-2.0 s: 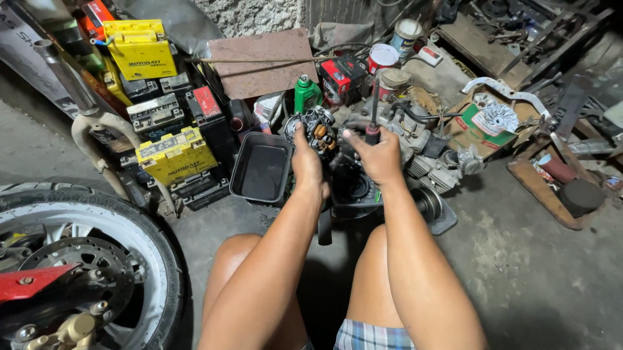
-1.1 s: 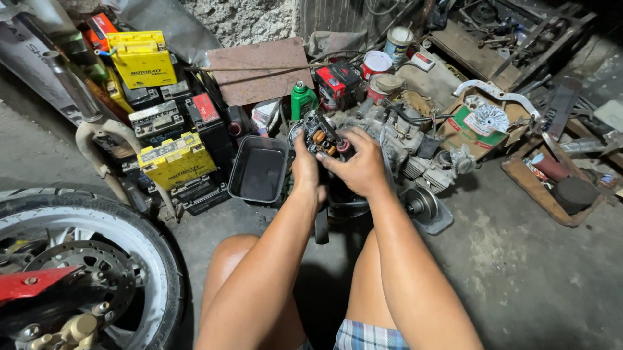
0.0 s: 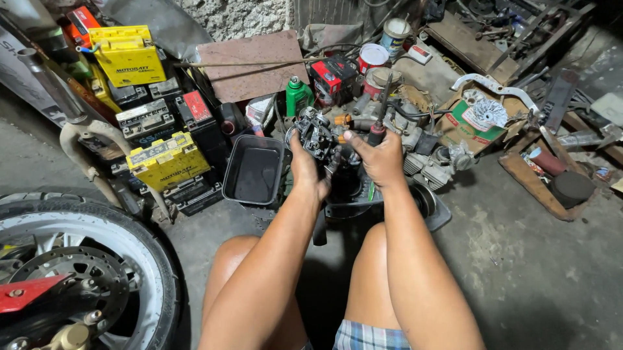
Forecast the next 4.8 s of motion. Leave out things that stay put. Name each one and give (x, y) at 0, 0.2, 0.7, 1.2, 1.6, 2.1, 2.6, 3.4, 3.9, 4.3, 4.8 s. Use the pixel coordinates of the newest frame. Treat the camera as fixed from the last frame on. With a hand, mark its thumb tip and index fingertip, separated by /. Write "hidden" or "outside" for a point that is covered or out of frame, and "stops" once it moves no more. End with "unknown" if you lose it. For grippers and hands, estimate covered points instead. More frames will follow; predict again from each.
metal carburetor body: (313, 134) (313, 135) (312, 135) (303, 134) (291, 132) (290, 131) (288, 129) (284, 126) (284, 129) (292, 127) (298, 126)
red and black screwdriver: (378, 127) (378, 128) (380, 143) (372, 130) (350, 139) (357, 133) (337, 144) (355, 137) (351, 136) (363, 130) (357, 131)
orange carburetor float: (343, 128) (344, 129) (356, 129) (346, 138) (332, 147) (334, 159) stops
left hand: (295, 128)/(320, 137) (295, 128)/(320, 137) (294, 143)/(315, 149) (284, 127)/(308, 137) (271, 124)/(296, 134) (269, 122)/(298, 130) (265, 124)/(299, 124) (261, 116)/(291, 124) (263, 118)/(289, 129) (266, 116)/(300, 123) (285, 112)/(310, 125)
right hand: (343, 129)/(350, 125) (347, 129)/(351, 124) (371, 124)/(372, 137) (350, 134)/(356, 140) (333, 155)/(344, 152) (338, 139)/(341, 143) (314, 158)/(319, 151) (343, 149)/(347, 154) (339, 147)/(343, 150) (348, 134)/(349, 138) (336, 135)/(341, 136)

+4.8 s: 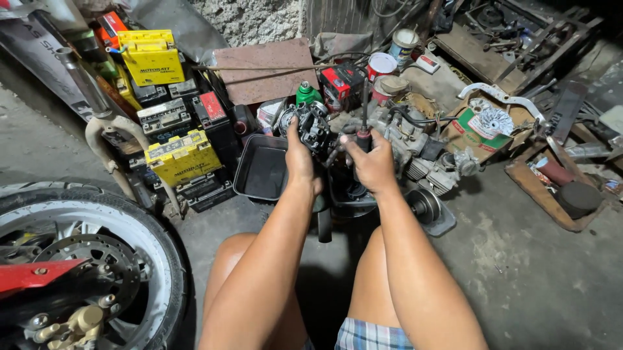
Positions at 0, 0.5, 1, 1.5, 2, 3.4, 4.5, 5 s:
metal carburetor body: (308, 125) (309, 122) (308, 102) (300, 101) (303, 127) (281, 147) (280, 149) (286, 142)
red and black screwdriver: (364, 132) (370, 134) (378, 133) (372, 134) (369, 134) (333, 157) (338, 158) (344, 141)
left hand: (296, 111)/(319, 125) (320, 122)/(298, 136) (328, 114)/(287, 99) (307, 102)/(283, 99) (282, 112)/(305, 115) (275, 148)/(284, 151) (276, 153)/(282, 157) (275, 134)/(297, 136)
right hand: (344, 135)/(348, 136) (349, 131)/(353, 137) (353, 129)/(357, 120) (376, 130)/(371, 122) (372, 126)/(367, 118) (371, 134)/(370, 121) (352, 141)/(356, 147) (343, 143)/(344, 129)

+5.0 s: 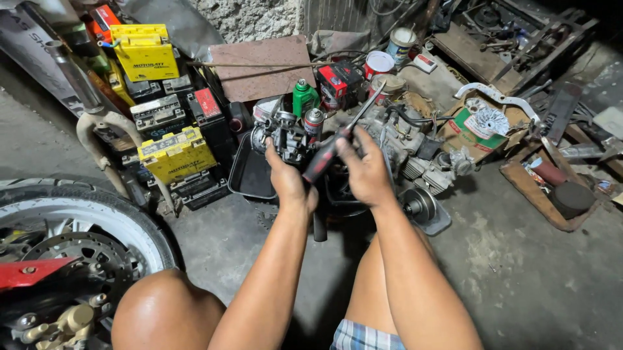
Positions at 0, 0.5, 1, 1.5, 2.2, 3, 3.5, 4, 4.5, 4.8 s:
metal carburetor body: (280, 139) (295, 128) (317, 130) (350, 134) (331, 143) (300, 138) (288, 137) (273, 135) (280, 136) (286, 139)
red and black screwdriver: (339, 139) (344, 138) (354, 138) (371, 155) (356, 162) (363, 134) (361, 131) (348, 157) (347, 163) (344, 167)
left hand: (268, 131)/(292, 133) (302, 124)/(298, 128) (318, 128)/(296, 138) (299, 135)/(296, 144) (337, 172)/(313, 131) (274, 129)/(287, 123) (244, 127)/(283, 117) (236, 130)/(264, 123) (251, 129)/(267, 127) (263, 136)/(263, 138)
right hand: (337, 141)/(339, 127) (308, 170)/(335, 116) (319, 160)/(340, 133) (376, 115)/(356, 136) (359, 127)/(336, 141) (362, 141)/(364, 125) (361, 147)/(365, 129) (356, 170)/(358, 146) (359, 175)/(358, 157) (353, 177)/(350, 161)

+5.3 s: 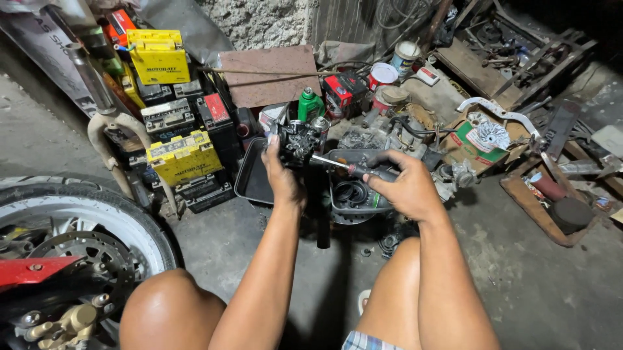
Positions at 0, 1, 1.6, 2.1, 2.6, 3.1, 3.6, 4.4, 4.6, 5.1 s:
metal carburetor body: (293, 142) (291, 121) (288, 123) (288, 123) (286, 120) (284, 121) (282, 124) (284, 122) (283, 121) (279, 120)
red and black screwdriver: (355, 170) (365, 147) (355, 144) (352, 145) (352, 146) (349, 146) (346, 145) (347, 145) (345, 145) (343, 143)
left hand: (272, 139)/(273, 142) (265, 113)/(282, 111) (262, 110)/(275, 109) (262, 111)/(280, 110) (275, 122)/(261, 124) (271, 124)/(256, 124) (252, 113)/(269, 109) (260, 114)/(268, 110) (266, 120)/(249, 127) (264, 118)/(247, 125)
right hand: (369, 180)/(370, 163) (391, 141)/(406, 135) (374, 140)/(391, 133) (370, 140)/(386, 134) (368, 145)/(381, 136) (366, 144)/(381, 129) (376, 141)/(384, 127) (373, 143)/(383, 131) (367, 144)/(379, 131) (361, 150)/(379, 126)

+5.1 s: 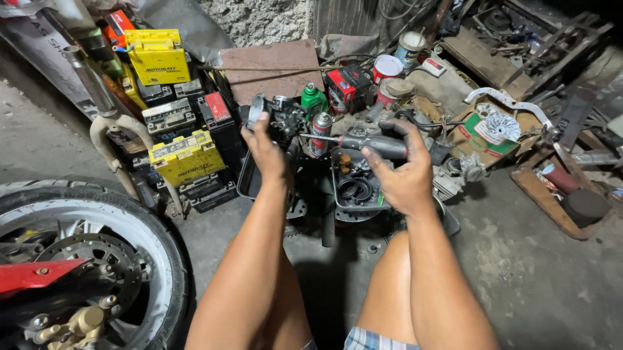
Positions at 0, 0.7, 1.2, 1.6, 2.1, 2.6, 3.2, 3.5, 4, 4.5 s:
red and black screwdriver: (345, 141) (347, 140) (347, 141) (344, 143) (341, 144) (338, 154) (346, 144) (347, 144) (345, 145) (339, 144)
left hand: (264, 117)/(248, 125) (249, 112)/(266, 109) (254, 112)/(268, 109) (269, 125)/(254, 124) (263, 121)/(252, 125) (258, 112)/(276, 106) (250, 110)/(267, 106) (261, 108)/(273, 104) (281, 119)/(253, 121) (263, 111)/(251, 115)
right hand: (364, 148)/(382, 123) (383, 134)/(391, 132) (383, 133)/(389, 132) (382, 136)/(381, 137) (373, 143)/(381, 137) (367, 149)/(377, 142) (375, 138)/(384, 136) (378, 137)/(387, 135) (383, 140)/(391, 124) (360, 154)/(383, 124)

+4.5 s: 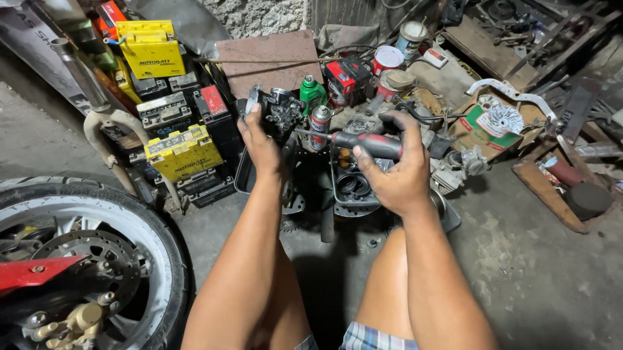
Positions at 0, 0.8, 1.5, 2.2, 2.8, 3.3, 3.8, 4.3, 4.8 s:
metal carburetor body: (276, 112) (279, 112) (299, 117) (268, 110) (278, 112) stops
red and black screwdriver: (338, 138) (341, 139) (331, 160) (368, 131) (360, 127) (357, 129) (349, 133) (342, 136) (351, 131)
left hand: (259, 104)/(248, 108) (268, 108)/(248, 114) (283, 114)/(270, 109) (241, 98)/(258, 95) (250, 103)/(254, 98) (256, 108)/(257, 111) (267, 110)/(248, 115) (265, 107)/(250, 117) (253, 95)/(258, 102)
right hand: (359, 149)/(383, 118) (371, 137)/(386, 119) (327, 166)/(339, 142) (416, 120)/(415, 123) (408, 117)/(410, 120) (404, 120)/(410, 118) (376, 131)/(399, 123) (377, 137)/(388, 124) (389, 128)/(398, 122)

